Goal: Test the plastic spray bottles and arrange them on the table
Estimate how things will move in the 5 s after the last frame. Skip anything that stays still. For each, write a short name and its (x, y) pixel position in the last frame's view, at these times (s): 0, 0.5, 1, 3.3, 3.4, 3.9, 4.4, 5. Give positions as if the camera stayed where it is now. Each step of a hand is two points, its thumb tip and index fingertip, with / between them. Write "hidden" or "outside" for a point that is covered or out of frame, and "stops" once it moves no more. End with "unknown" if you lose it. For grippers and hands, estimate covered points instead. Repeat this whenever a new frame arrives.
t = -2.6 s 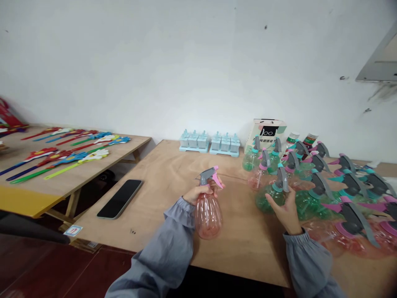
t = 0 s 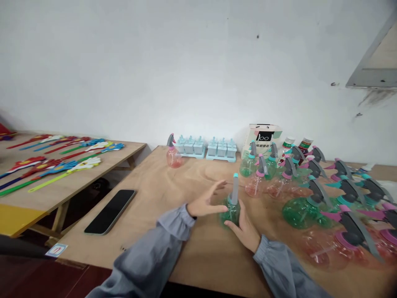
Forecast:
green spray bottle: (231, 209) (216, 216) hidden hidden (162, 171) (165, 168) stops
pink spray bottle: (256, 181) (256, 181) (256, 181) (258, 185) (257, 185) (257, 184) (257, 183) (228, 200)
right hand: (227, 220)/(237, 196) (235, 208)/(240, 189) (267, 190)/(274, 183) (251, 191)/(265, 182) (250, 191)/(265, 183) (249, 191)/(265, 182) (247, 192)/(264, 181) (221, 212)/(233, 192)

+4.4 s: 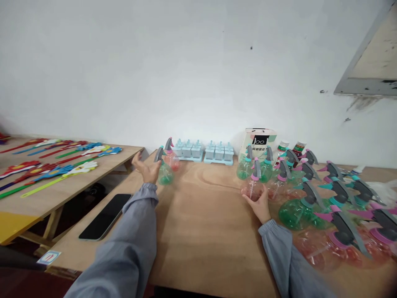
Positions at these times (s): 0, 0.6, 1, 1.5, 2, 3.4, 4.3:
pink spray bottle: (254, 186) (225, 203) (209, 211) (202, 225) (203, 220) (207, 218) (191, 208)
green spray bottle: (244, 166) (244, 166) (244, 166) (244, 165) (246, 186) (249, 204) (248, 203)
left hand: (163, 161)/(143, 153) (230, 194)/(223, 176) (212, 189)/(213, 179) (208, 199)/(217, 195) (206, 199)/(212, 195) (208, 198)/(215, 190) (195, 186)/(197, 183)
right hand: (243, 195)/(260, 184) (218, 215)/(230, 195) (238, 186)/(246, 178) (238, 172)/(252, 168) (240, 194)/(256, 186) (242, 214)/(256, 200) (242, 214)/(255, 200)

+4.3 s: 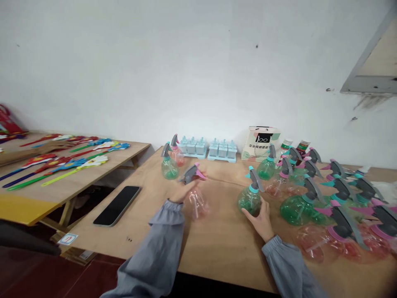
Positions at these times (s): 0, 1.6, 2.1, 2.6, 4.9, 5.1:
pink spray bottle: (196, 199) (157, 182) stops
green spray bottle: (250, 198) (235, 206) (219, 210) (215, 217) (189, 207) (144, 207)
pink spray bottle: (319, 238) (319, 238) (319, 238) hidden (252, 196) (252, 196)
left hand: (199, 179)/(201, 176) (242, 205)/(227, 174) (228, 192)/(229, 183) (225, 198)/(231, 189) (198, 189)/(197, 182) (151, 186)/(148, 182)
right hand: (244, 208)/(257, 195) (224, 218)/(238, 201) unknown

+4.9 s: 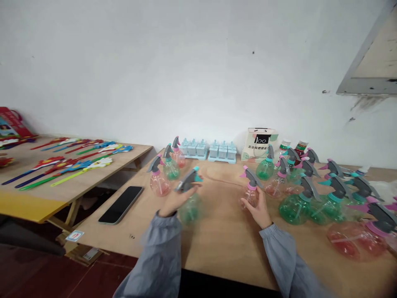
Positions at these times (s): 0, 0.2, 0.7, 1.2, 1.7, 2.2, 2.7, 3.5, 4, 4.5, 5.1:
green spray bottle: (189, 204) (146, 204) (142, 202) stops
pink spray bottle: (251, 195) (250, 195) (249, 195) (251, 195) (238, 203) (219, 209) (215, 210) (213, 209) (213, 208) (212, 205) (202, 193)
green spray bottle: (296, 205) (296, 205) (296, 205) (296, 205) (296, 205) (296, 205) (277, 201) (265, 201) stops
left hand: (197, 187)/(196, 181) (152, 184)/(150, 182) (148, 187)/(144, 185) (100, 210)/(74, 196) (246, 194)/(236, 173) (224, 186)/(228, 182) (222, 189)/(229, 183) (216, 188)/(224, 183) (216, 188)/(225, 184) (214, 187)/(223, 182) (208, 178)/(211, 169)
right hand: (243, 198)/(254, 185) (243, 199)/(253, 186) (243, 199)/(253, 186) (242, 200)/(255, 188) (230, 210)/(242, 193) (292, 204)/(323, 203) (266, 202)/(290, 196) (256, 204)/(275, 194) stops

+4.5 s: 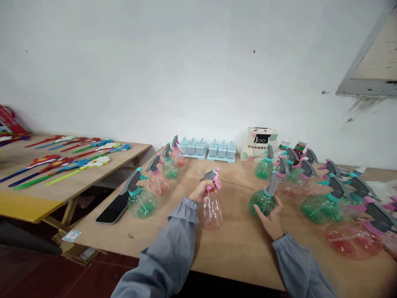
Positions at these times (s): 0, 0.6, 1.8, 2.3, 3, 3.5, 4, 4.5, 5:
pink spray bottle: (212, 205) (202, 193) hidden (197, 154) stops
green spray bottle: (263, 201) (263, 202) (262, 202) (253, 202) (223, 200) (221, 203) (219, 205) stops
pink spray bottle: (279, 179) (279, 179) (279, 179) (279, 179) (279, 179) (279, 179) (277, 183) (273, 184) (271, 184)
left hand: (214, 187)/(223, 182) (208, 178)/(211, 168) unknown
right hand: (255, 205)/(274, 194) (255, 206)/(273, 195) (254, 208)/(272, 196) (246, 209)/(261, 195) (260, 193)/(275, 184) (271, 186)/(291, 183) (266, 188)/(286, 182) (263, 190)/(282, 183) (262, 191)/(280, 183)

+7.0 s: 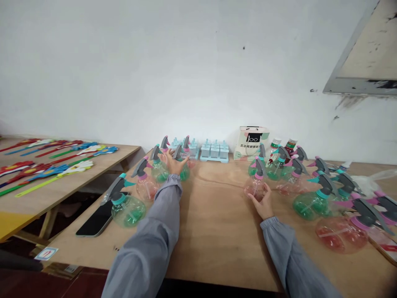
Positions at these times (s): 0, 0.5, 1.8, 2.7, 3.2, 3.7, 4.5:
pink spray bottle: (256, 186) (241, 192) (216, 205) hidden hidden (214, 209) (212, 207)
green spray bottle: (257, 164) (257, 164) (256, 169) (249, 194) stops
right hand: (249, 194)/(264, 183) (232, 202)/(247, 187) (250, 170)/(265, 167) (244, 201)/(258, 188) stops

